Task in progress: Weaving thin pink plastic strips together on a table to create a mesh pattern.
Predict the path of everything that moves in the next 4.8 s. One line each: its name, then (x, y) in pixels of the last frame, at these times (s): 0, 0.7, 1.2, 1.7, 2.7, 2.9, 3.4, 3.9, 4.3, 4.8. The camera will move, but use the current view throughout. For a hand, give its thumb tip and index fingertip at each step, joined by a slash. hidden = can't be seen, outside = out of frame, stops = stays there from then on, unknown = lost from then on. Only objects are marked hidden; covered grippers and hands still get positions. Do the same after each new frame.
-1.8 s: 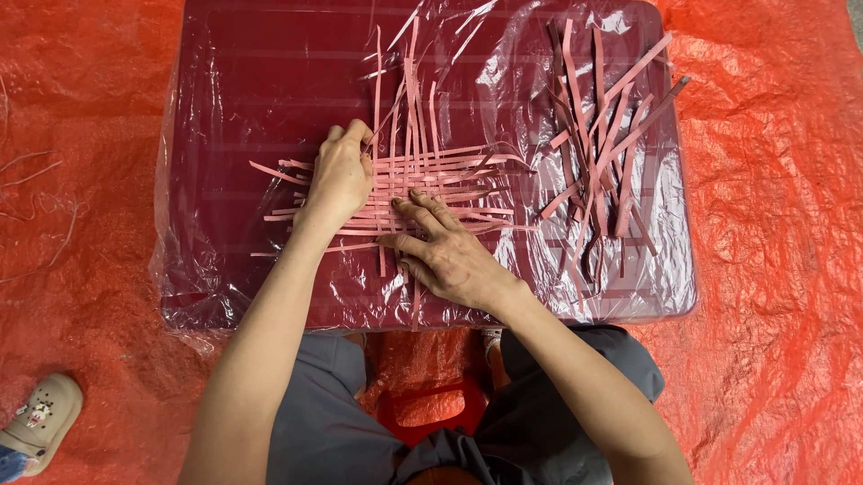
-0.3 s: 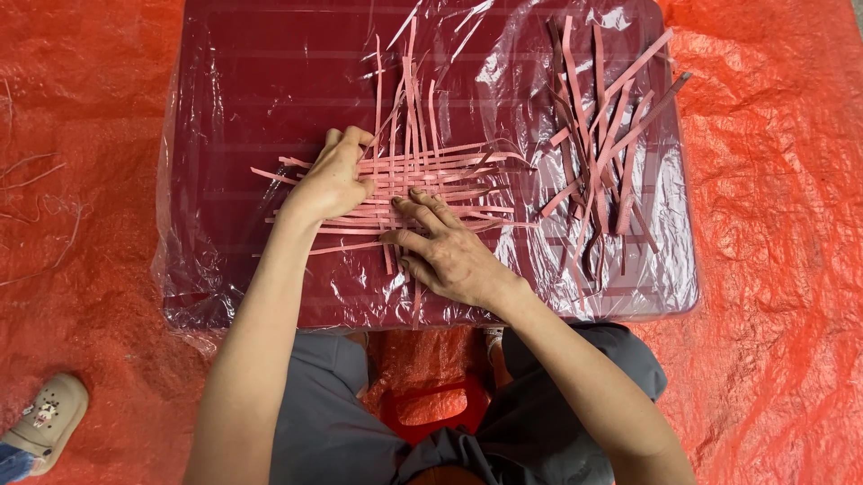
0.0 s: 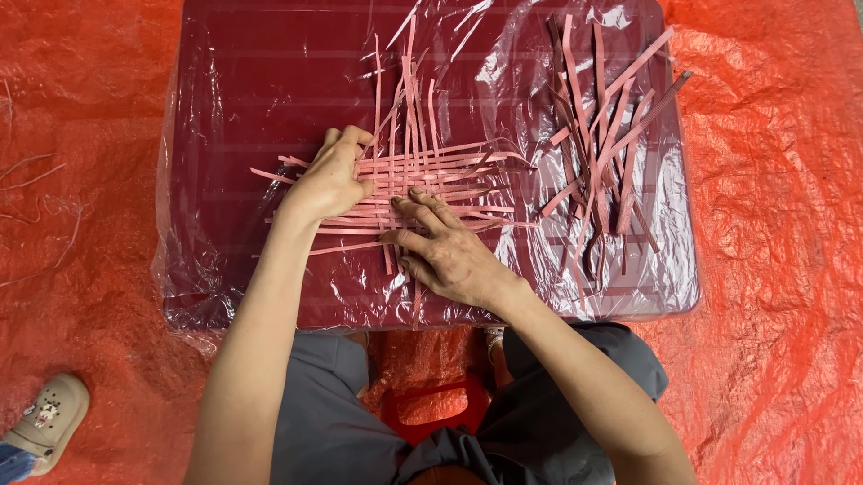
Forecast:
thin pink plastic strip: (372, 143) (373, 141) (372, 140) (373, 143) (374, 146) (373, 144) (389, 120) (423, 143) (511, 162) (455, 215)
left hand: (367, 188)/(367, 140) (367, 189)/(368, 138) (365, 188)/(369, 139) (366, 189)/(372, 136) (371, 186)/(370, 145) (372, 182)/(371, 140) (376, 137)/(395, 115) (400, 171)/(419, 158) (412, 178)/(428, 153) (425, 210)/(416, 157)
right hand: (398, 261)/(378, 241) (398, 260)/(377, 240) (398, 261)/(379, 240) (400, 260)/(379, 241) (402, 259)/(382, 241) (408, 241)/(388, 226) (456, 167)/(438, 156) (469, 150)/(456, 140) (509, 139)/(487, 151) (465, 243)/(463, 239)

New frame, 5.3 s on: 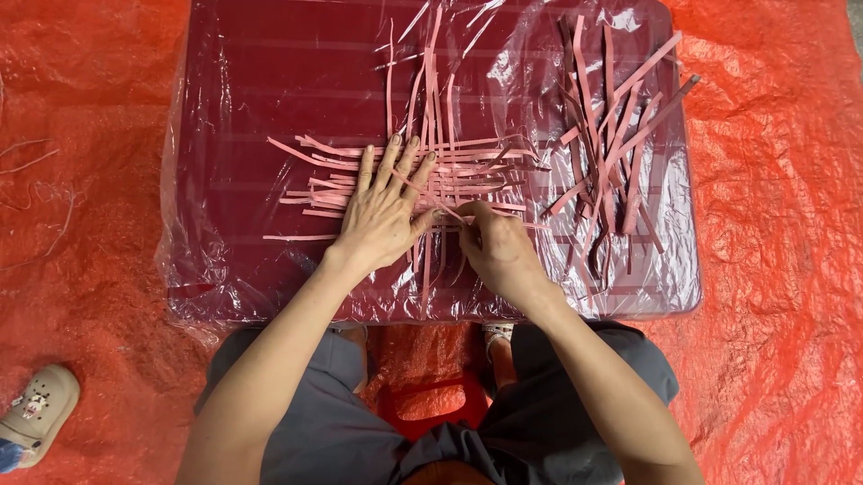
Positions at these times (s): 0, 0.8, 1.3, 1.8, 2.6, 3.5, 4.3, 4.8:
thin pink plastic strip: (461, 220) (471, 208) (473, 206) (472, 203) (462, 210) (394, 69) (349, 65) (560, 114)
left hand: (442, 209)/(432, 152) (442, 211)/(438, 157) (441, 209)/(444, 160) (443, 209)/(445, 160) (450, 186)/(461, 191) (214, 157)/(215, 151) (408, 208)/(404, 202) (398, 127)/(396, 123)
right hand: (466, 237)/(461, 223) (472, 225)/(464, 229) (470, 227)/(464, 235) (469, 223)/(462, 230) (458, 214)/(444, 239) (514, 172)/(498, 178) (504, 171)/(482, 176) (526, 160)/(525, 139)

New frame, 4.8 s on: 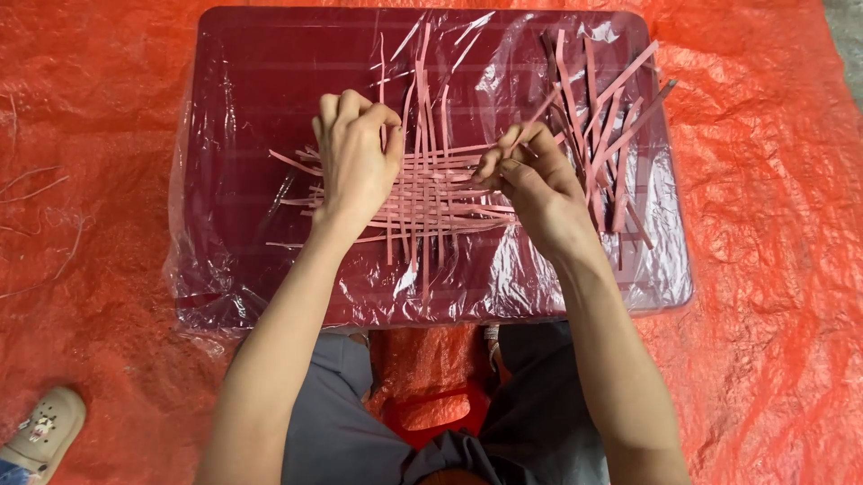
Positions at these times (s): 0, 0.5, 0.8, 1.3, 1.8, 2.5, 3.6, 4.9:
thin pink plastic strip: (539, 112) (472, 86) (436, 76) (419, 80) (421, 82) (416, 83) (390, 107) (415, 132)
left hand: (393, 134)/(391, 131) (408, 133)/(389, 129) (400, 133)/(391, 133) (400, 131)/(398, 132) (397, 132)/(397, 123) (394, 136)/(400, 124) (358, 68)/(383, 49) (335, 119)/(342, 128)
right hand: (511, 157)/(509, 137) (486, 167)/(462, 170) (438, 158)/(426, 158) (440, 162)/(425, 157) (439, 161)/(427, 146) (431, 155)/(416, 138) (427, 159)/(413, 148) (441, 139)/(428, 128)

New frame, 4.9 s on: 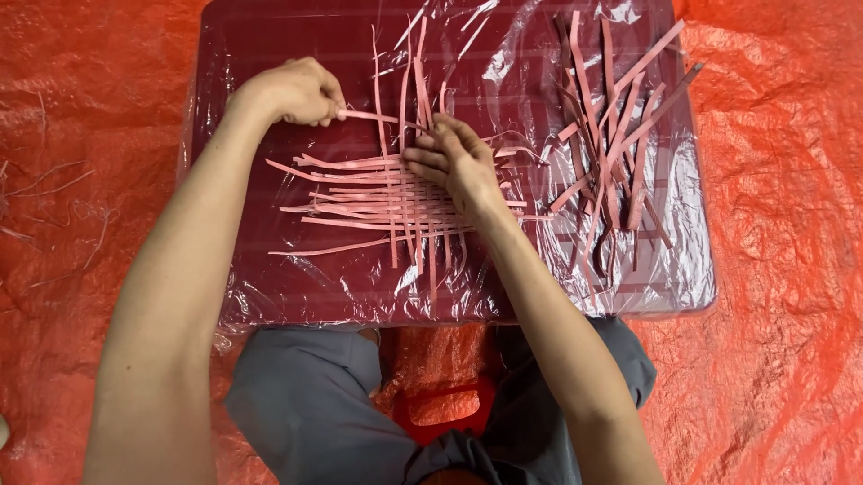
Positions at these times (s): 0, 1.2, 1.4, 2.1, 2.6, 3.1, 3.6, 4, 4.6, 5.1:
thin pink plastic strip: (411, 124) (434, 137) (441, 144) (437, 144) (425, 143) stops
left hand: (335, 111)/(343, 120) (343, 139)/(354, 139) (346, 141)/(356, 142) (352, 153)/(364, 147) (362, 135)/(372, 124) (387, 182)/(393, 141) (468, 224)/(421, 156) stops
right hand: (443, 131)/(431, 119) (371, 228)/(391, 170) (371, 228)/(391, 171) (370, 228)/(391, 170) (370, 229)/(391, 171) (440, 186)/(426, 137) (486, 163)/(466, 136) (455, 169)/(441, 155) (463, 197)/(454, 171) (463, 190)/(453, 172)

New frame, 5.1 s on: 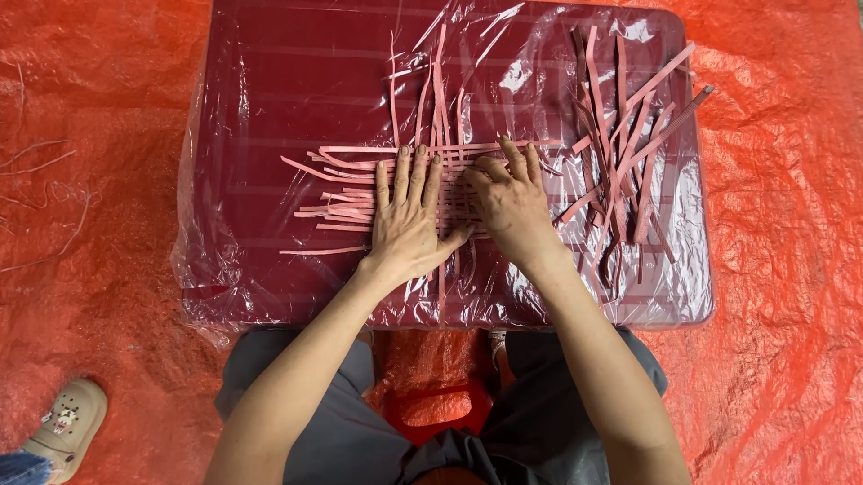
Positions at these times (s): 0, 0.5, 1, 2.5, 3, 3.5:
right hand: (478, 197)/(467, 178) (468, 201)/(463, 167) (457, 152)/(449, 142) (481, 112)/(431, 74) (471, 117)/(438, 82) (470, 88)/(447, 78)

